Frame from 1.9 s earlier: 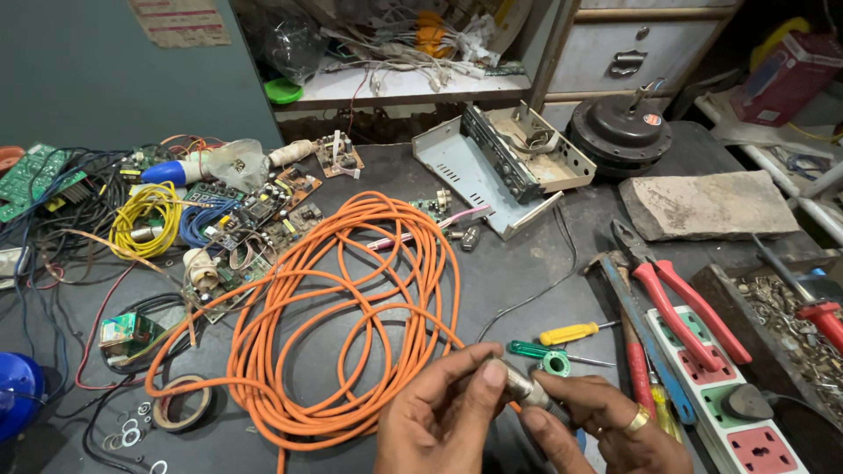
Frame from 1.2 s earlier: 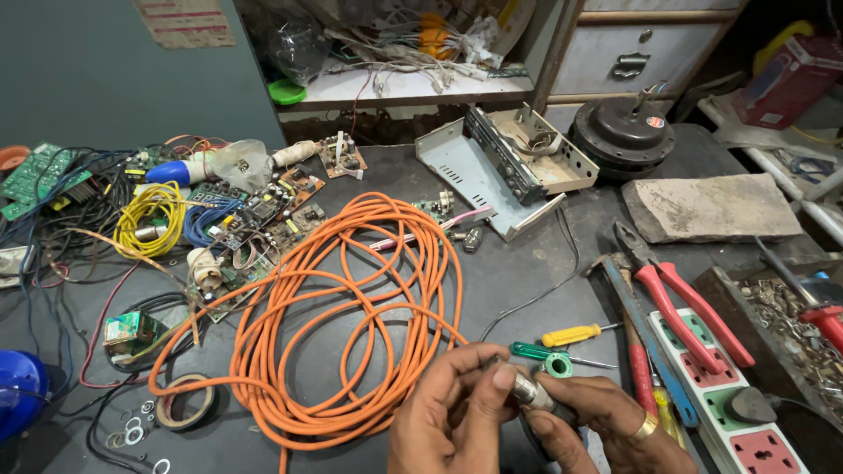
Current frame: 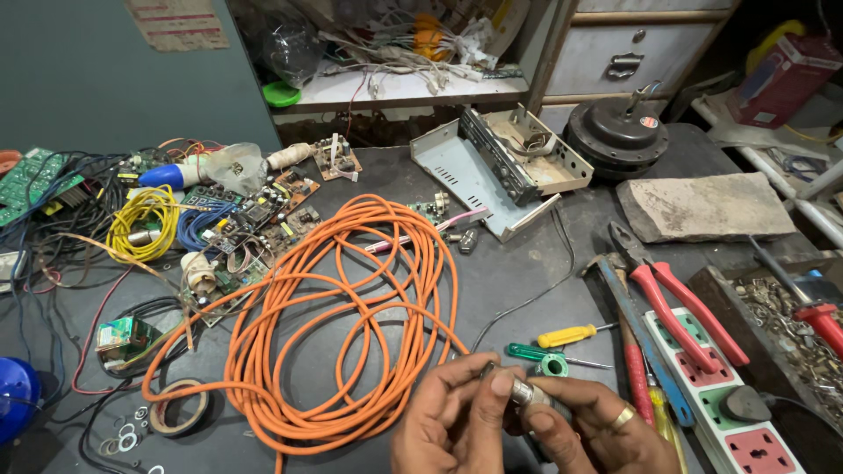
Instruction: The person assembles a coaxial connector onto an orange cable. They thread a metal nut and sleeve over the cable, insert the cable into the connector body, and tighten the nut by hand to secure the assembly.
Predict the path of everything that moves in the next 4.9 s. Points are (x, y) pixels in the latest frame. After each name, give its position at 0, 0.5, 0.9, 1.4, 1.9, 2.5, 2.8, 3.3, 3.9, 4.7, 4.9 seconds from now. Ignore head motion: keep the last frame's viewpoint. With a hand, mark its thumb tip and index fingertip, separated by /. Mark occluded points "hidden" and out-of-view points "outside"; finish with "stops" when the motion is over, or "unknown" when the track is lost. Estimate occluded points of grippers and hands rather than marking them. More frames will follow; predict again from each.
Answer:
metal connector with grey boot: (527, 394) (527, 390) (526, 389) (525, 391) (528, 391) (531, 391) (546, 398) (535, 388) (532, 391) (545, 396) (543, 396)
left hand: (501, 372)/(487, 354) (514, 376)/(497, 350) (512, 379)/(502, 349) (510, 380)/(502, 355) (511, 375)/(499, 355) (517, 387)/(502, 355) (539, 399)/(525, 363) (531, 393)/(520, 357) (530, 396)/(518, 360) (537, 399)/(527, 370) (538, 400)/(528, 365)
right hand: (540, 416)/(536, 387) (544, 412)/(537, 385) (544, 410)/(536, 386) (548, 413)/(535, 400) (543, 418)/(537, 390) (545, 411)/(541, 393) (574, 390)/(549, 392) (563, 400)/(542, 402) (553, 407)/(540, 395) (560, 424)/(559, 392) (559, 425)/(563, 393)

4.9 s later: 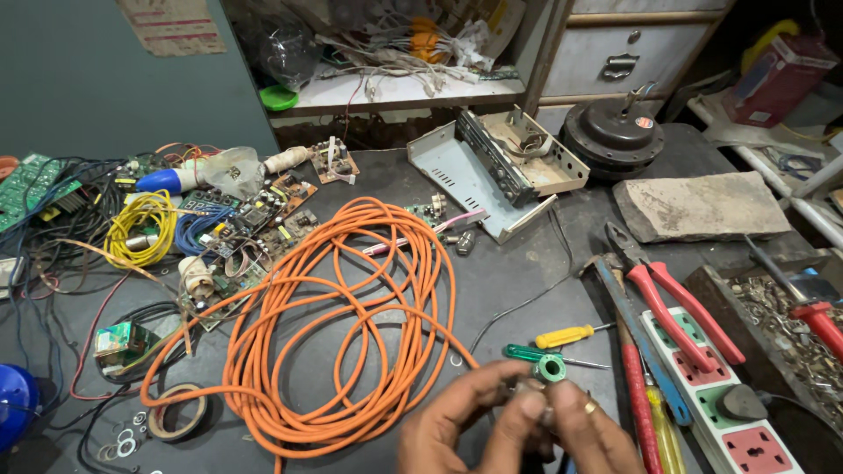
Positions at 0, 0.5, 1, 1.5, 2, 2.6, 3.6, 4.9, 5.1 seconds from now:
metal connector with grey boot: (540, 398) (538, 397) (542, 400) (538, 397) (518, 394) (526, 399) (535, 399) (531, 406) (533, 409)
left hand: (534, 401)/(524, 367) (523, 401)/(512, 364) (526, 397)/(514, 362) (522, 395)/(518, 363) (510, 392)/(497, 360) (520, 394)/(502, 367) (549, 414)/(522, 379) (512, 397)/(497, 371) (518, 401)/(503, 377)
right hand: (557, 427)/(560, 394) (561, 413)/(552, 402) (567, 401)/(552, 404) (567, 395)/(537, 416) (537, 407)/(532, 413) (551, 411)/(541, 416) (554, 429)/(551, 393) (529, 419)/(538, 395) (530, 419)/(533, 403)

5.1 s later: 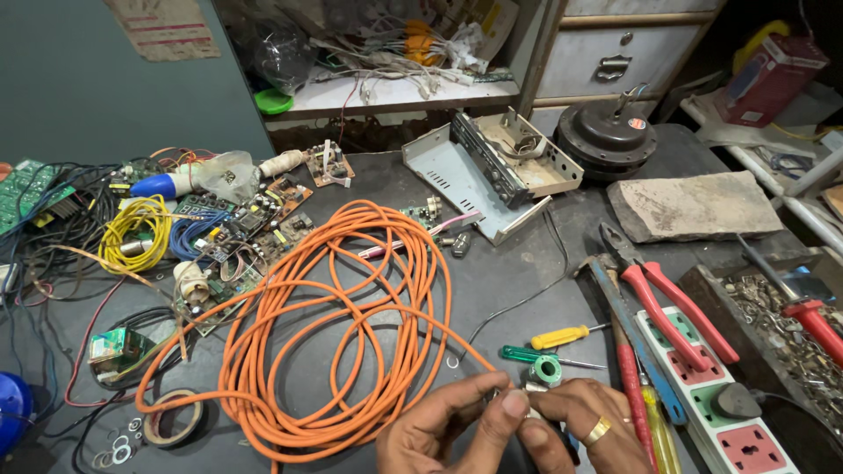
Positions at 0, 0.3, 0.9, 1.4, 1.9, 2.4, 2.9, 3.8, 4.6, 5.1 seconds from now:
metal connector with grey boot: (526, 408) (522, 402) (522, 398) (528, 390) (526, 392) (527, 400) (530, 392) (444, 367) stops
metal connector with black boot: hidden hidden hidden hidden hidden hidden hidden (533, 422) (527, 416) (531, 404)
left hand: (511, 401)/(496, 378) (508, 395)/(500, 368) (503, 393)/(497, 355) (524, 412)/(489, 354) (528, 405)/(494, 361) (519, 399)/(508, 355) (527, 410)/(515, 365) (432, 364)/(407, 320) (435, 364)/(395, 312) (443, 362)/(403, 313)
right hand: (523, 419)/(526, 402) (537, 412)/(523, 408) (544, 387)/(515, 385) (552, 393)/(522, 388) (556, 425)/(539, 398) (559, 422)/(539, 400) (556, 428)/(537, 392) (686, 315)/(669, 309) (531, 448)/(542, 419) (528, 431)/(531, 393)

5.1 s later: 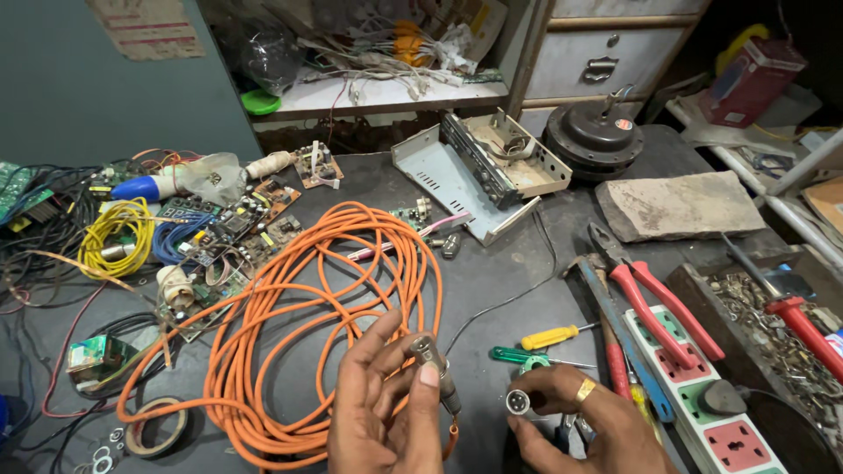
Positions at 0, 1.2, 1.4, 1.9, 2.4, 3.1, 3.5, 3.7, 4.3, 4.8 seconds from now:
metal connector with grey boot: (433, 369) (494, 383) (504, 379) (501, 367) (461, 377) (467, 405) (466, 413) (464, 406) (470, 460) (478, 385)
metal connector with black boot: (519, 403) hidden hidden (500, 426) (507, 432) stops
left hand: (431, 363)/(391, 315) (488, 400)/(450, 335) (494, 401)/(458, 338) (478, 409)/(476, 378) (436, 413)/(434, 391) (442, 430)/(443, 400) (453, 439)/(459, 394) (452, 449)/(453, 416) outside/(456, 442) outside
right hand: (517, 430)/(519, 392) (509, 426)/(506, 388) (517, 410)/(517, 379) (520, 442)/(516, 427) outside outside (483, 467)/(483, 432) (485, 473)/(486, 443) outside/(476, 442) (506, 432)/(485, 380)

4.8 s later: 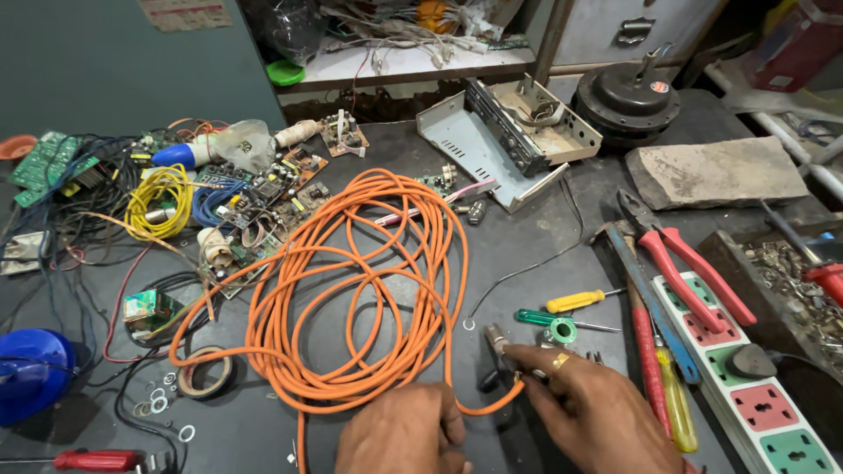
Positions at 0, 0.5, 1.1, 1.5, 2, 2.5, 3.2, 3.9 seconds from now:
metal connector with grey boot: (501, 346) (542, 359) (546, 360) (565, 368) (580, 387) (562, 379) stops
left hand: (461, 470)/(449, 439) (493, 385)/(493, 366) (491, 380)/(495, 355) (498, 384)/(502, 367) (515, 382)/(509, 370) (499, 376)/(502, 363) (510, 380)/(508, 363) (517, 388)/(513, 367)
right hand: (528, 391)/(508, 342) (528, 384)/(523, 347) (545, 377)/(519, 351) (542, 386)/(525, 363) (544, 389)/(538, 372) (542, 398)/(524, 361) (549, 394)/(539, 366) (544, 399)/(534, 371)

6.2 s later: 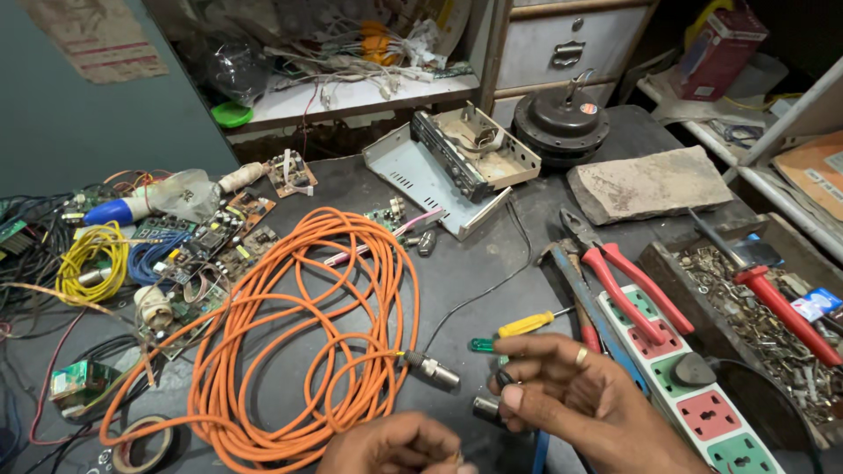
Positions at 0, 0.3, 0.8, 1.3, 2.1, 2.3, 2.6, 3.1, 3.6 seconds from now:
coiled orange cable: (306, 337) (326, 315) (326, 311) (319, 318) stops
small black plastic sleeve: (504, 381) (532, 352) hidden hidden (525, 359) (526, 365) (512, 375) (498, 378) (488, 387)
metal connector nut with rubber boot: hidden hidden (504, 426) (448, 435) (424, 424) stops
left hand: (453, 467)/(452, 454) (489, 434)/(485, 418) (471, 422)/(479, 417) (488, 427)/(480, 382) (461, 403)/(454, 386) (458, 392)/(450, 376) (458, 386)/(451, 371) (473, 396)/(466, 362) (471, 383)/(472, 374)
right hand: (518, 394)/(505, 364) (548, 360)/(534, 346) (566, 366)/(540, 374) (521, 387)/(518, 399) (547, 372)/(520, 348) (541, 377)/(515, 349) (535, 386)/(519, 357) (522, 392)/(511, 371) (517, 404)/(498, 385)

